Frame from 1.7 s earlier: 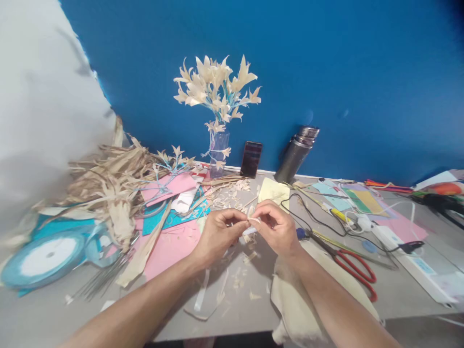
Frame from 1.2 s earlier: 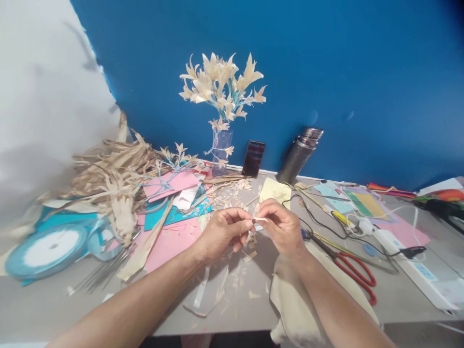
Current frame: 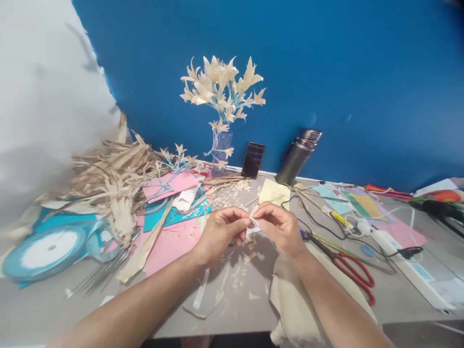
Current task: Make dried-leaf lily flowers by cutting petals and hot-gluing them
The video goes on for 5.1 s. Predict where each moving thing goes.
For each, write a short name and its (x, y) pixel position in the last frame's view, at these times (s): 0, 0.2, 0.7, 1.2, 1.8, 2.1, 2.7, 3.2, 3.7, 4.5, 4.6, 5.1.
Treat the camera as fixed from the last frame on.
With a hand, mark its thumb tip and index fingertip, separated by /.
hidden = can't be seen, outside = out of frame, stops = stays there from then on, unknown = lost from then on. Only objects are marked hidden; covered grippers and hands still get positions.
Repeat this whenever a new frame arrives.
small cream dried-leaf petals: (253, 221) (251, 218) (253, 222) (254, 227) (249, 220) (252, 223) (250, 232) (252, 223) (254, 226) (251, 224) stops
left hand: (255, 221)/(250, 223) (253, 220)/(248, 223) (253, 222)/(250, 226) (256, 226)/(251, 228) (254, 222)/(246, 226) (255, 224)/(247, 227) (254, 232)/(249, 232) (253, 231)/(248, 232) (253, 230)/(247, 232) (252, 226)/(246, 227) (252, 225)/(246, 227) (249, 220)/(243, 222)
right hand: (257, 220)/(258, 220) (262, 213)/(260, 218) (258, 214)/(258, 223) (258, 216)/(261, 224) (261, 214)/(255, 222) (255, 221)/(255, 223) (255, 228)/(256, 231) (258, 224)/(255, 229) (255, 227)/(258, 231) (255, 222)/(256, 228) stops

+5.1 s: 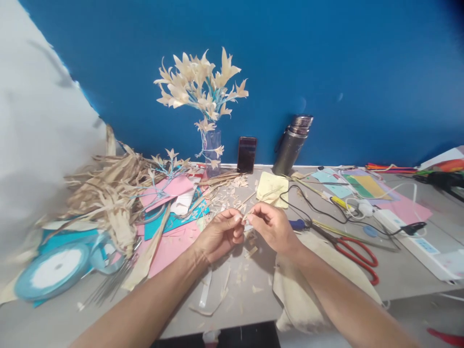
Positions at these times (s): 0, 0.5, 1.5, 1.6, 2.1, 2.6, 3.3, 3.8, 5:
small cream dried-leaf petals: (244, 219) (244, 221) (240, 217) (239, 217) (241, 219) (242, 220) (221, 203) (216, 202) (212, 195)
left hand: (243, 219)/(238, 221) (246, 221)/(241, 223) (242, 220)/(237, 223) (241, 219)/(235, 223) (242, 217)/(237, 221) (244, 222)/(240, 223) (230, 206)/(225, 210) (226, 202)/(221, 207) (220, 195)/(215, 202)
right hand: (249, 218)/(250, 223) (249, 218)/(251, 225) (251, 216)/(251, 221) (250, 215)/(251, 221) (242, 224)/(245, 218) (242, 221)/(247, 221) (260, 199)/(266, 208) (266, 193)/(266, 200) (261, 177)/(258, 180)

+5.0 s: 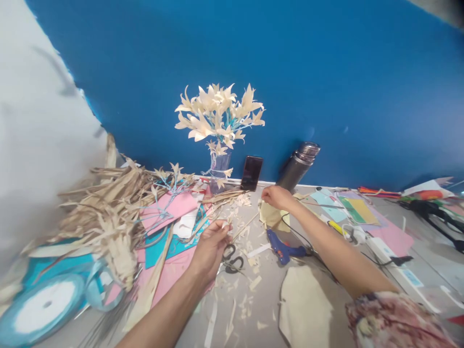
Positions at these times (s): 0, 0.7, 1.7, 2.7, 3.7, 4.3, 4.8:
small cream dried-leaf petals: (223, 224) (217, 224) (251, 251) (251, 252) (250, 250) (244, 239) (247, 235)
left hand: (232, 227)/(225, 230) (230, 225)/(224, 232) (253, 251)/(246, 255) (253, 254)/(247, 258) (253, 247)/(247, 252) (245, 239)/(239, 244) (246, 243)/(240, 246)
right hand: (266, 198)/(262, 201) (239, 204)/(237, 201) (254, 237)/(255, 236) (258, 250)/(256, 231) (257, 248)/(250, 239) (254, 251)/(250, 253) (258, 239)/(256, 239)

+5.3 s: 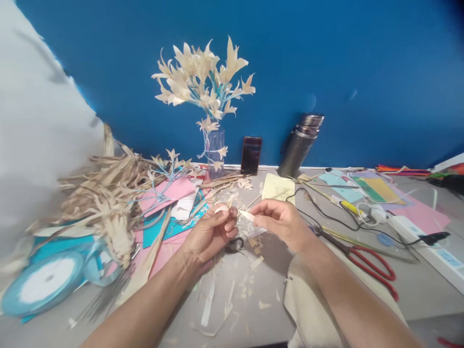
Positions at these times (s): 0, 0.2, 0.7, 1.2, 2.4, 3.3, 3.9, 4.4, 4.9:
small cream dried-leaf petals: (239, 212) (238, 212) (239, 214) (252, 232) (249, 227) (247, 216) (245, 214) (246, 215) (243, 219)
left hand: (230, 213)/(226, 216) (232, 215)/(228, 219) (241, 221)/(235, 224) (252, 232)/(247, 237) (249, 224)/(246, 231) (245, 223)/(245, 227) (242, 218)/(243, 223) (246, 222)/(247, 222) (242, 219)/(244, 224)
right hand: (253, 220)/(251, 216) (251, 223)/(248, 218) (251, 216)/(248, 216) (250, 224)/(250, 225) (251, 222)/(250, 226) (251, 218)/(256, 222) (249, 214)/(253, 220) stops

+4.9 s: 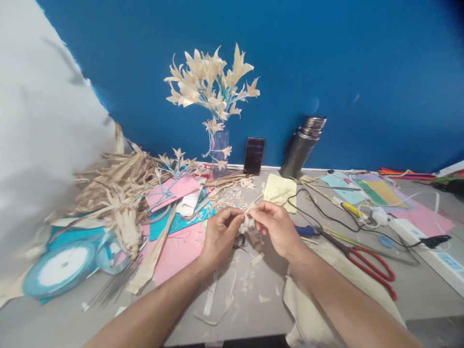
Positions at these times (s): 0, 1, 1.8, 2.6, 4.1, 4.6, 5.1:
small cream dried-leaf petals: (246, 216) (244, 209) (247, 213) (254, 219) (253, 240) (268, 204) (252, 211)
left hand: (244, 215)/(246, 220) (245, 215)/(239, 221) (247, 216)/(244, 223) (252, 225)/(249, 228) (262, 251)/(256, 254) (240, 238)/(242, 242) (242, 221)/(245, 228)
right hand: (249, 211)/(253, 218) (250, 221)/(250, 216) (249, 220)/(249, 218) (258, 208)/(259, 213) (260, 242)/(256, 241) (269, 200)/(271, 196) (256, 213)/(256, 210)

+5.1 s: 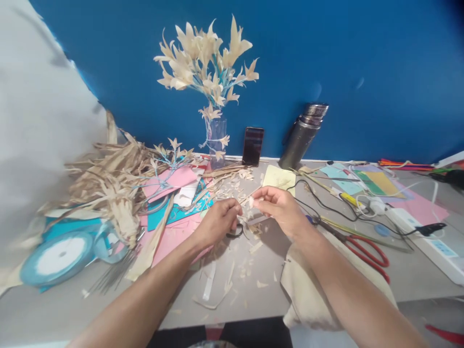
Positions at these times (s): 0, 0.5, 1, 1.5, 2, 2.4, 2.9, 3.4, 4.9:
blue hot glue gun: (310, 219) (310, 219) (310, 219) (310, 219) (310, 219) (310, 219) (310, 219) (310, 219) (285, 216)
left hand: (240, 211)/(243, 218) (251, 212)/(244, 214) (246, 206)/(240, 210) (247, 206)/(247, 211) (246, 209)/(248, 215) (249, 210)/(245, 214) (247, 209)/(242, 212) (253, 210)/(246, 215) (249, 215)/(244, 217)
right hand: (254, 203)/(254, 200) (249, 207)/(248, 204) (250, 204)/(250, 199) (253, 198)/(256, 207) (249, 203)/(255, 211) (248, 204)/(253, 209) (247, 209)/(248, 209) (249, 207)/(256, 212) (301, 223)/(289, 218)

